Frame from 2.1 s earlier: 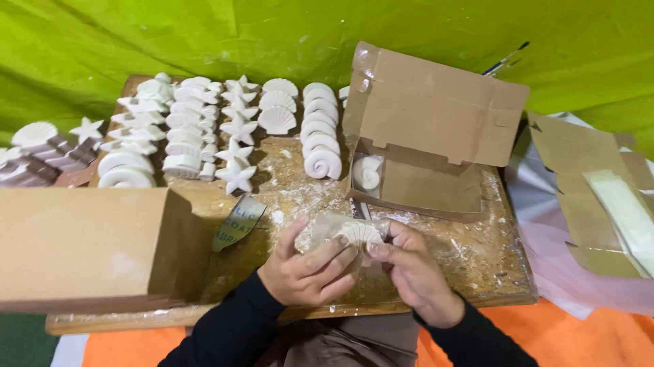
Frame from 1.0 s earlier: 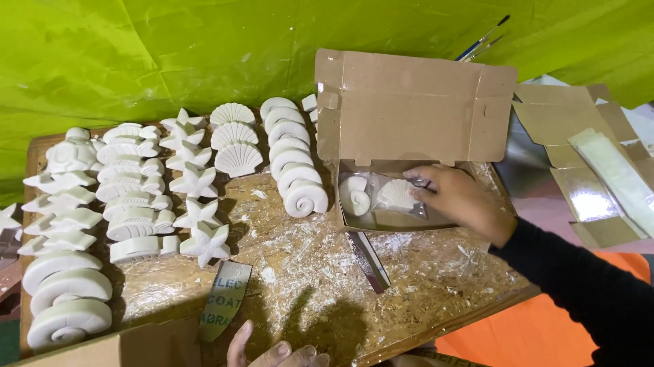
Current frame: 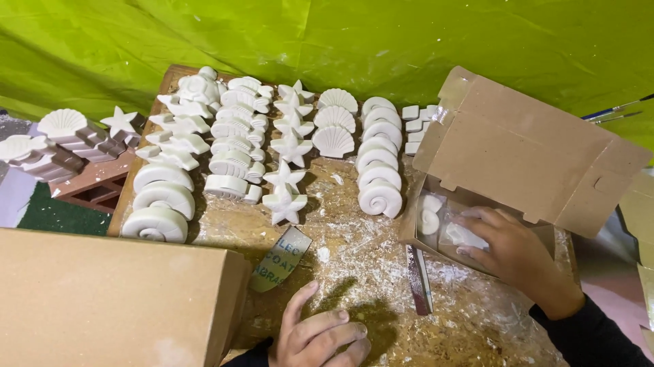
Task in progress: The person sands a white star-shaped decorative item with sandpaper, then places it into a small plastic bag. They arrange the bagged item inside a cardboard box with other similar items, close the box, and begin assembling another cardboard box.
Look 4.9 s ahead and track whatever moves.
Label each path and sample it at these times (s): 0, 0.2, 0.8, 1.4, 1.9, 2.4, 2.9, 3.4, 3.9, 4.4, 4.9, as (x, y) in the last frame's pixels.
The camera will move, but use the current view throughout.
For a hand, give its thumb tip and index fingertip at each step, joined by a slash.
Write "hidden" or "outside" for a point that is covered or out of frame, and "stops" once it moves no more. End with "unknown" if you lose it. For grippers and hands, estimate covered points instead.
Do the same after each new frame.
white plaster star: (284, 204) (284, 204) (284, 204) (284, 204) (284, 204) (285, 208) (348, 252) (349, 266) (333, 263) (331, 257) (336, 261)
folded dusty sandpaper strip: (419, 279) (419, 279) (419, 279) (419, 279) (419, 279) (419, 279) (416, 278) (414, 278) (363, 254) (344, 265) (348, 262)
left hand: (370, 335)/(367, 349) (389, 358)/(373, 344) (375, 328)/(365, 317) (378, 316)/(359, 314) (352, 308)/(350, 315) (343, 298)/(344, 312) (327, 272)/(353, 241) (321, 253)/(357, 244) (296, 249)/(345, 263) (296, 249)/(345, 243) (302, 250)/(347, 245)
right hand: (464, 249)/(456, 220) (467, 254)/(460, 217) (471, 239)/(467, 220) (416, 230)/(407, 205) (288, 196)/(268, 174) (284, 227)/(287, 209) (354, 277)/(357, 275) (403, 302)/(419, 292) (375, 288)/(360, 255) (359, 290)/(343, 266) (359, 291)/(343, 267)

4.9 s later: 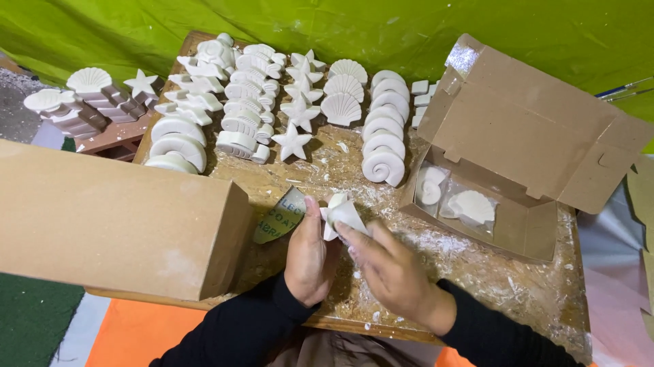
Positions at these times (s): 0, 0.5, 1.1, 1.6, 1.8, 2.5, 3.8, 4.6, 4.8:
white plaster star: (338, 216) (335, 218) (340, 220) (344, 226) (342, 227) (349, 229) (333, 222) (360, 203) (355, 206)
folded dusty sandpaper strip: (349, 219) (351, 211) (349, 221) (363, 207) (362, 210) (385, 198) (364, 216) (379, 215) (371, 220)
left hand: (307, 198)/(349, 200) (306, 197)/(351, 199) (311, 198)/(352, 210) (317, 200)/(361, 200) (317, 202)/(360, 205) (345, 239)/(354, 217) (302, 203)/(347, 201) (332, 178)/(374, 190) (328, 179)/(371, 202)
right hand: (359, 246)/(345, 219) (360, 243)/(345, 216) (357, 253)/(344, 226) (363, 245)/(351, 217) (374, 243)/(359, 212) (391, 227)/(376, 206) (377, 240)/(355, 222) (387, 232)/(375, 214) (381, 239)/(371, 219)

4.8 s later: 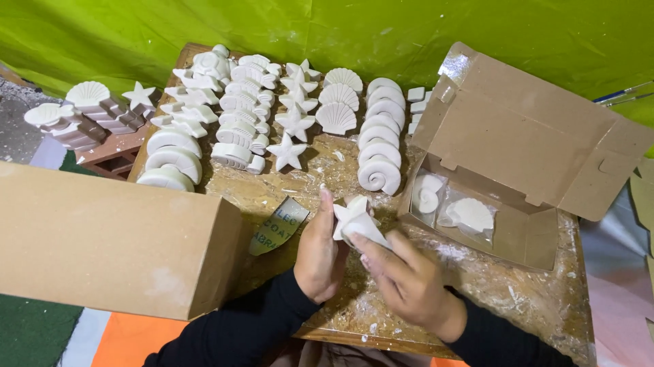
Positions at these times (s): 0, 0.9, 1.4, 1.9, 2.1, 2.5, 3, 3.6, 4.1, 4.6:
white plaster star: (350, 217) (351, 217) (346, 221) (348, 221) (351, 223) (354, 222) (355, 222) (362, 224) (358, 229) (355, 229)
folded dusty sandpaper strip: (366, 231) (370, 228) (379, 234) (378, 236) (385, 229) (365, 249) (373, 229) (363, 237) (390, 210) (381, 219)
left hand: (321, 191)/(365, 214) (321, 192)/(364, 214) (318, 196)/(353, 212) (323, 198)/(337, 213) (324, 198)/(355, 222) (323, 197)/(362, 231) (324, 200)/(368, 201) (329, 201)/(376, 208) (328, 202)/(373, 215) (326, 198)/(365, 217)
right hand: (377, 250)/(365, 231) (380, 249)/(364, 232) (389, 248)/(362, 232) (385, 251)/(360, 235) (387, 245)/(364, 229) (374, 264)/(353, 246) (382, 251)/(360, 232) (377, 256)/(356, 241) (389, 237)/(370, 219) (390, 236)/(369, 224)

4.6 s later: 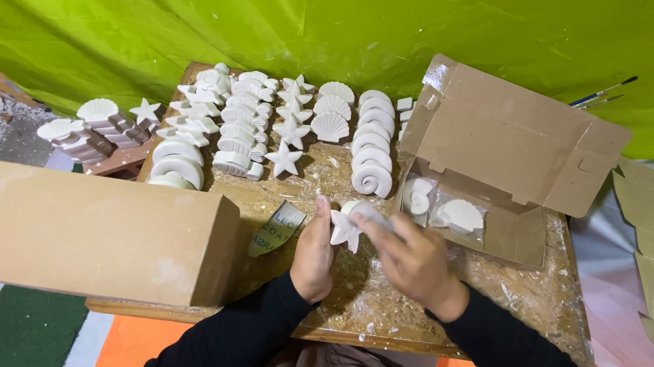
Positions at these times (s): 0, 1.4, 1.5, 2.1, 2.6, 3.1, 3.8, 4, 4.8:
white plaster star: (347, 227) (350, 224) (344, 225) (346, 225) (350, 223) (356, 232) (369, 236) (363, 236) (353, 232)
folded dusty sandpaper strip: (371, 217) (354, 237) (370, 228) (369, 224) (354, 239) (391, 200) (401, 212) (396, 215) (404, 197)
left hand: (320, 198)/(357, 217) (321, 199)/(352, 224) (320, 199)/(352, 229) (320, 198)/(350, 230) (323, 202)/(363, 234) (336, 220)/(371, 218) (371, 261)/(365, 220) (370, 257)/(362, 217) (315, 211)/(367, 215)
right hand: (381, 234)/(360, 221) (368, 251)/(347, 235) (377, 241)/(356, 229) (378, 239)/(356, 228) (363, 257)/(348, 234) (392, 232)/(384, 209) (410, 232)/(390, 217) (405, 227)/(388, 214) (402, 219)/(389, 191)

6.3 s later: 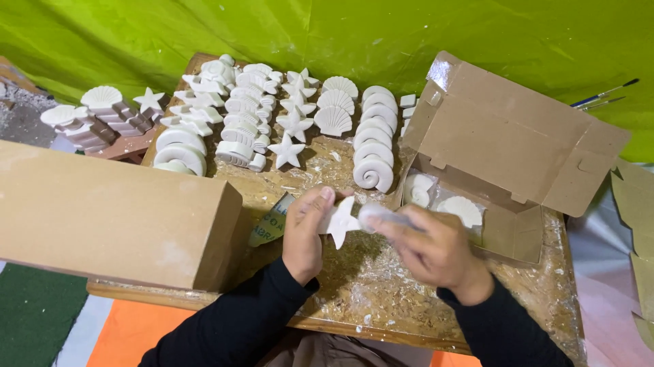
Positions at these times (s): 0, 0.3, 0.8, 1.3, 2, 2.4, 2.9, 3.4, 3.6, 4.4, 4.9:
white plaster star: (342, 221) (337, 212) (337, 200) (323, 187) (363, 217) (364, 220) (373, 207) (378, 224) (370, 226) stops
folded dusty sandpaper strip: (384, 218) (365, 220) (368, 220) (365, 228) hidden hidden hidden hidden hidden hidden hidden
left hand: (324, 188)/(344, 198) (316, 186)/(346, 188) (310, 182)/(336, 178) (309, 179)/(317, 165) (349, 206)/(363, 201) (353, 209)/(366, 198) (365, 215)/(364, 179) (384, 237)/(374, 196) (390, 244)/(368, 216) (383, 237)/(362, 219) (361, 209)/(363, 194)
right hand: (396, 233)/(375, 226) (375, 243)/(356, 226) (372, 243)/(358, 226) (370, 246)/(358, 228) (392, 215)/(388, 207) (378, 218)/(379, 213) (397, 209)/(396, 189) (387, 221)/(373, 211) (398, 226)/(387, 204) (392, 231)/(381, 212) (386, 230)/(381, 213)

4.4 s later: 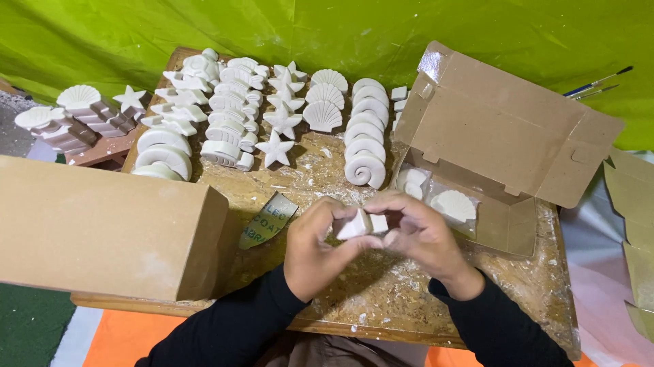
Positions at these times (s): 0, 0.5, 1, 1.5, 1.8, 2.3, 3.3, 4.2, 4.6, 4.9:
white plaster star: (361, 224) (361, 226) (371, 210) (374, 218) (378, 216) (378, 224) (374, 219) (374, 225) (371, 225) (377, 225)
left hand: (374, 238)/(352, 220) (351, 208)/(353, 193) (375, 224)/(366, 191) (371, 227)/(365, 207) (362, 215)/(365, 207) (360, 215)/(363, 208) (380, 240)/(371, 216) (366, 230)/(370, 212) (361, 228)/(370, 211) (357, 223)/(374, 212)
right hand: (383, 231)/(371, 212) (377, 230)/(371, 213) (384, 213)/(389, 202) (379, 222)/(383, 210) (392, 210)/(390, 210) (390, 205)/(387, 213) (378, 219)/(376, 201) (389, 208)/(380, 203) (401, 199)/(386, 191) (383, 222)/(378, 206)

